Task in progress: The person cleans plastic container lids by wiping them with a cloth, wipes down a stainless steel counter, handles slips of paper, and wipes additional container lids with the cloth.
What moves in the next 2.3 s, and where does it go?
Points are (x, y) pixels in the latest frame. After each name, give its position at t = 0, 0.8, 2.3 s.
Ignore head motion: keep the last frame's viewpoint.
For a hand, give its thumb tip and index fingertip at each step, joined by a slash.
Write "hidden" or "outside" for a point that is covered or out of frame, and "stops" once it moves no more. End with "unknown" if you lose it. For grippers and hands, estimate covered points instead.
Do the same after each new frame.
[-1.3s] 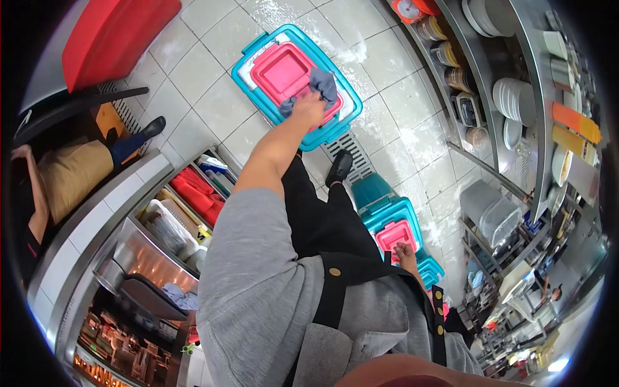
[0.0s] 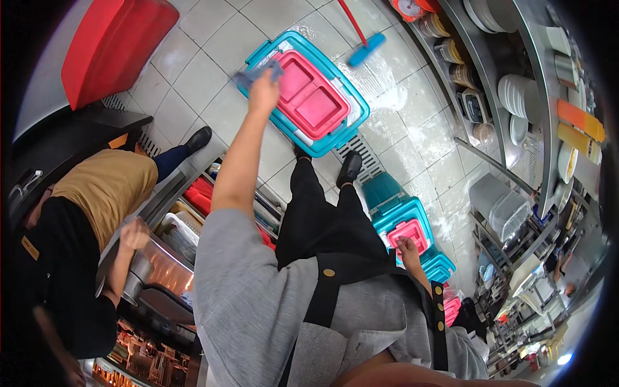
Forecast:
blue-grey cloth: (259, 74) (288, 74) (244, 83)
left hand: (280, 80)/(272, 77) (298, 86)/(294, 81) (242, 72)/(245, 70)

